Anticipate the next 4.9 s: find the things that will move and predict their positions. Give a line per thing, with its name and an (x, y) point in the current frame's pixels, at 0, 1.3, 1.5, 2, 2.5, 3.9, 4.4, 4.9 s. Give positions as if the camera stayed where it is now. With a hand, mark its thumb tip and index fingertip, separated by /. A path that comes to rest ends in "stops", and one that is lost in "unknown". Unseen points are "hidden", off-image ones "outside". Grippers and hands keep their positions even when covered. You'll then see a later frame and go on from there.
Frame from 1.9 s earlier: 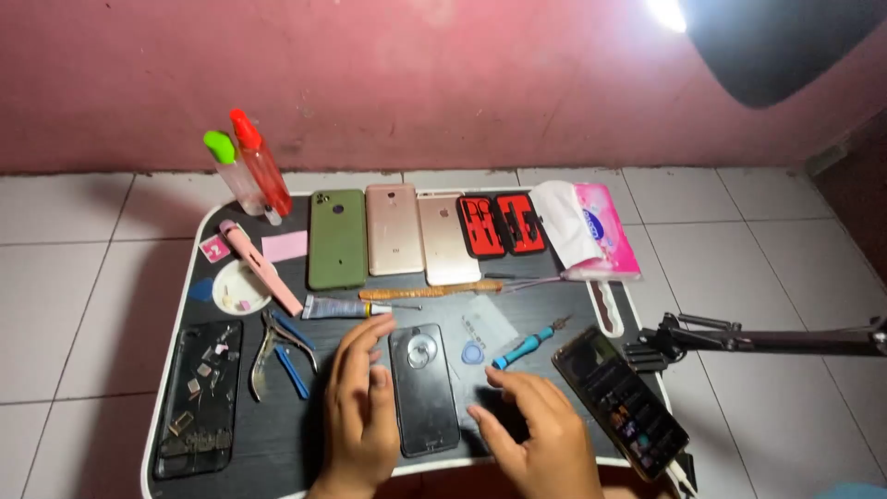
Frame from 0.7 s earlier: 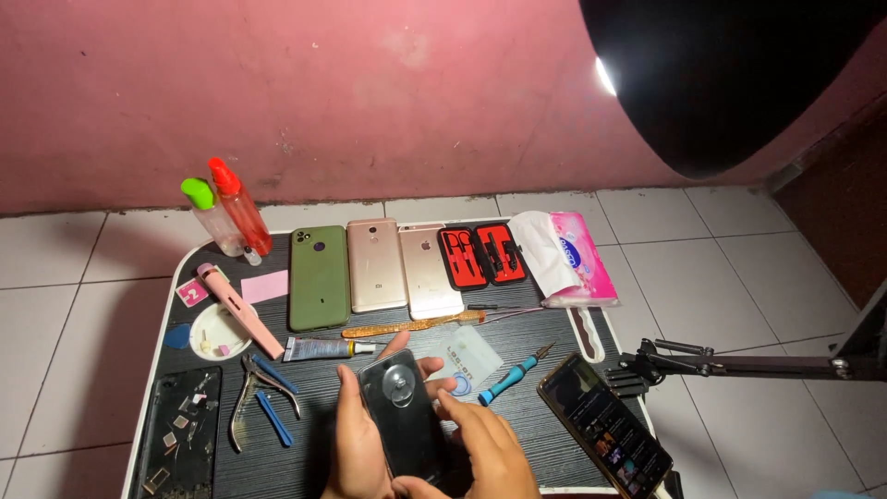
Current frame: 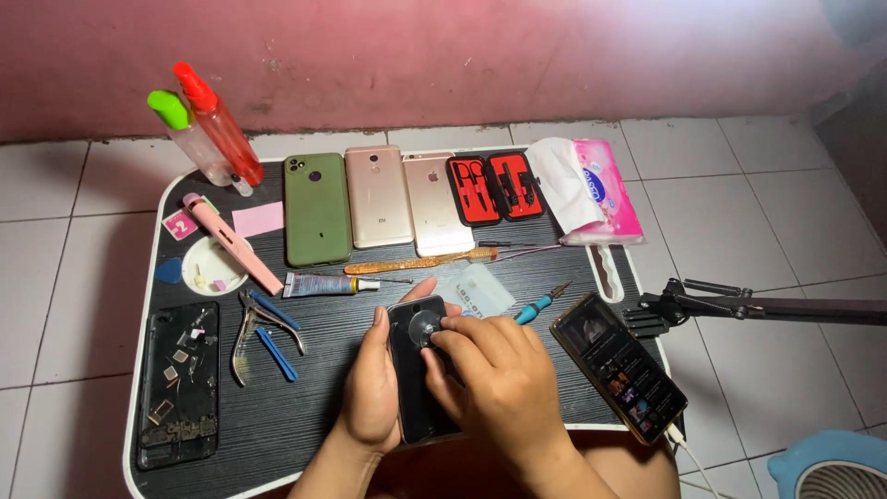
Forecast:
black phone with suction cup: (423, 367) (418, 375) (421, 372) (426, 373) (432, 357) (407, 356) (422, 364) (429, 361)
blue opening pick: hidden hidden hidden hidden hidden (467, 323) (454, 289) hidden
left hand: (379, 310)/(433, 285) (379, 308)/(440, 289) (386, 311)/(445, 293) (391, 309)/(450, 292) (398, 293)/(451, 274) (367, 293)/(406, 284) (366, 291)/(434, 294) (376, 277)/(460, 295)
right hand: (427, 348)/(438, 337) (427, 358)/(439, 352) (431, 354)/(455, 354) (453, 340)/(453, 332) (453, 335)/(454, 327) (475, 334)/(478, 312) (449, 305)/(447, 286) (441, 285)/(436, 285)

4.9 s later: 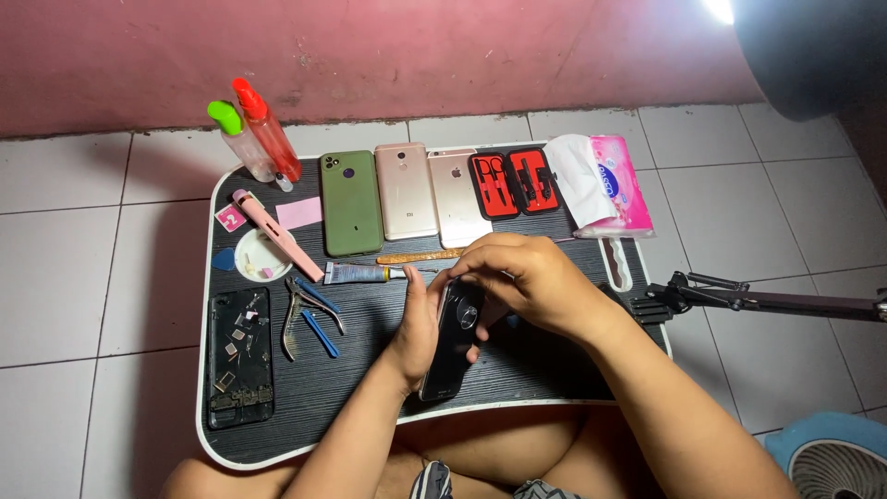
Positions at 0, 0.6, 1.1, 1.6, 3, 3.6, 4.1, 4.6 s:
black phone with suction cup: (452, 340) (449, 343) (436, 347) (432, 335) (427, 321) stops
blue opening pick: hidden hidden hidden (496, 244) (455, 319) (459, 344) stops
left hand: (404, 266)/(478, 282) (410, 261)/(488, 287) (398, 258)/(486, 294) (408, 278)/(451, 276) (399, 270)/(417, 261) (390, 266)/(411, 258) stops
right hand: (464, 276)/(459, 276) (451, 286)/(451, 289) (428, 295)/(434, 304) (498, 244)/(496, 215) (458, 328)/(462, 324) (463, 349)/(465, 340) (464, 353)/(467, 347) (466, 345)/(464, 341)

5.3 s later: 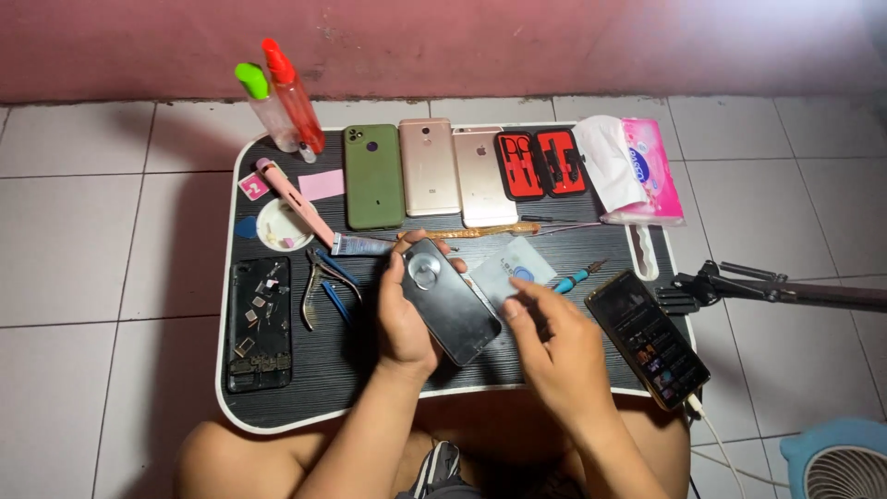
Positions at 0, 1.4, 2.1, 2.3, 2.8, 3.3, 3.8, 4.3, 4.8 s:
black phone with suction cup: (450, 301) (487, 332) (508, 339) (508, 339) (508, 339) (508, 339) (508, 339) (508, 339) (482, 326)
glue tube: (362, 245) hidden (490, 339) (493, 352) (510, 323) (516, 289) (552, 243) (557, 252) (557, 252)
white glue cap with pin: hidden (409, 257) (471, 325) (467, 340) (477, 304) (485, 283) (450, 277) (486, 316) (542, 317)
left hand: (396, 255)/(420, 239) (408, 267)/(406, 245) (477, 334)/(480, 315) (474, 345)/(489, 332) (490, 302)/(480, 286) (499, 292)/(489, 277) (444, 276)/(451, 254) (478, 318)/(474, 287) (479, 366)/(473, 291)
right hand: (510, 307)/(511, 282) (508, 336)/(529, 301) (516, 341)/(483, 345) (517, 361)/(491, 364) (512, 338)/(526, 323) (520, 300)/(534, 294) (549, 258)/(556, 233) (511, 326)/(500, 312) (532, 318)/(539, 313)

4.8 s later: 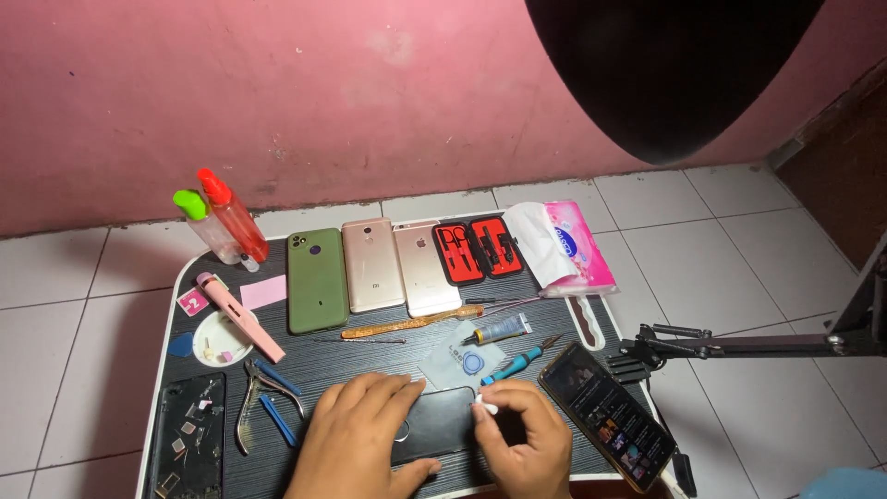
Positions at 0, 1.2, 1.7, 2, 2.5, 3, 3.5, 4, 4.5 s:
black phone with suction cup: (430, 423) (394, 400) (389, 391) (396, 379) (379, 397) (375, 403) stops
white glue cap with pin: (486, 405) (454, 414) (463, 404) (459, 404) (448, 413) (439, 408) stops
left hand: (435, 470)/(421, 384) (399, 390)/(414, 367) (421, 405)/(396, 357) (415, 411)/(379, 346) (412, 416)/(361, 385) (181, 410)/(187, 406) (183, 414)/(190, 412) (177, 411)/(181, 414) (186, 414)/(191, 415)
right hand: (478, 407)/(484, 400) (453, 422)/(449, 409) (458, 413)/(455, 398) (453, 415)/(456, 402) (444, 422)/(444, 410) (435, 415)/(434, 401) (438, 421)/(435, 402) stops

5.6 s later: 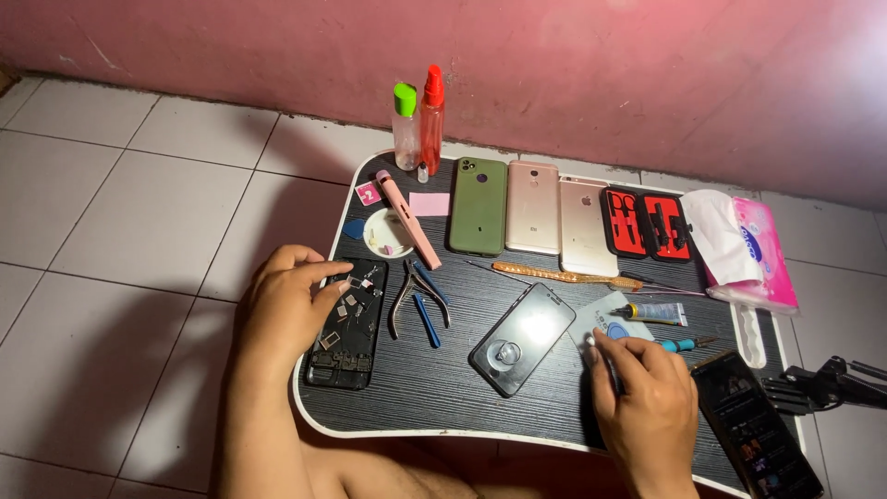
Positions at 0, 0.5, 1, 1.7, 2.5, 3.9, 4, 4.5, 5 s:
black phone with suction cup: (523, 338) (523, 338) (523, 338) (523, 338) (523, 338) (524, 331) (528, 332) (540, 333) (540, 333)
glue tube: (654, 313) (654, 313) (654, 313) (654, 313) (654, 313) (635, 303) (630, 307) (569, 352) (559, 359)
tiny phone component with flex cable: (366, 283) hidden hidden hidden (487, 283) (577, 259) stops
left hand: (341, 284)/(346, 267) (331, 289)/(336, 280) (306, 277)/(309, 270) (299, 269)/(302, 266) (478, 293)/(471, 279) (524, 351)/(506, 301) (527, 358)/(507, 304) (564, 361)/(552, 307) (564, 359)/(582, 334)
right hand: (593, 356)/(597, 334) (392, 299)/(385, 289) (358, 263)/(379, 264) (352, 272)/(371, 271) (500, 285)/(492, 285) (645, 307)/(642, 292) (630, 315)/(632, 301) (594, 347)/(591, 326) (602, 340)/(597, 329)

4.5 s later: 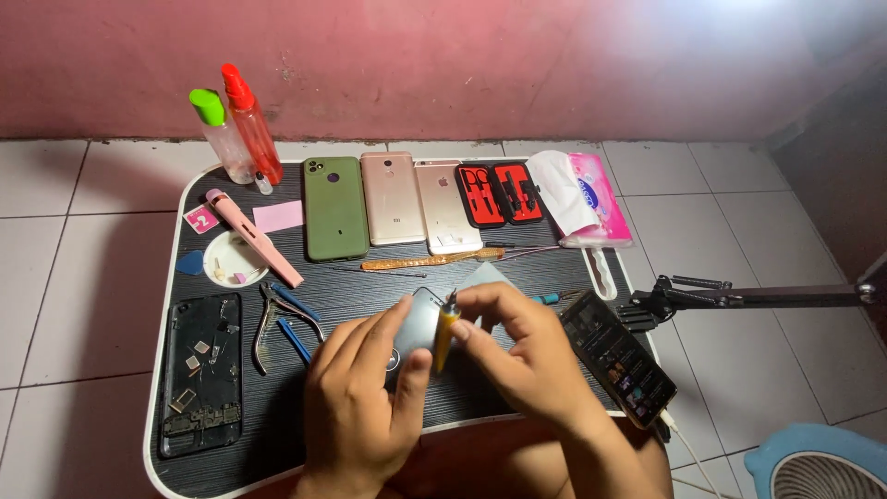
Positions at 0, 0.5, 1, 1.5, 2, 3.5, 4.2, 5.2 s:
black phone with suction cup: (410, 334) (410, 334) (410, 334) (410, 334) (410, 334) (410, 334) (424, 337) (441, 329)
glue tube: (445, 337) (440, 344) (439, 373) (438, 376) (437, 377) (463, 336) (561, 286) (554, 280)
white glue cap with pin: (474, 304) (478, 305) (483, 308) (473, 309) (473, 310) hidden (597, 283) (595, 275)
left hand: (420, 356)/(410, 300) (437, 346)/(453, 315) (434, 354)/(462, 332) (433, 357)/(460, 335) (430, 358)/(460, 338) (468, 369)/(462, 321) (434, 362)/(407, 299) (338, 347)/(418, 268)
right hand: (458, 328)/(455, 308) (480, 313)/(474, 304) (490, 319)/(482, 291) (478, 318)/(478, 298) (478, 319)/(481, 300) (495, 330)/(506, 367) (580, 289)/(576, 266) (450, 347)/(444, 340)

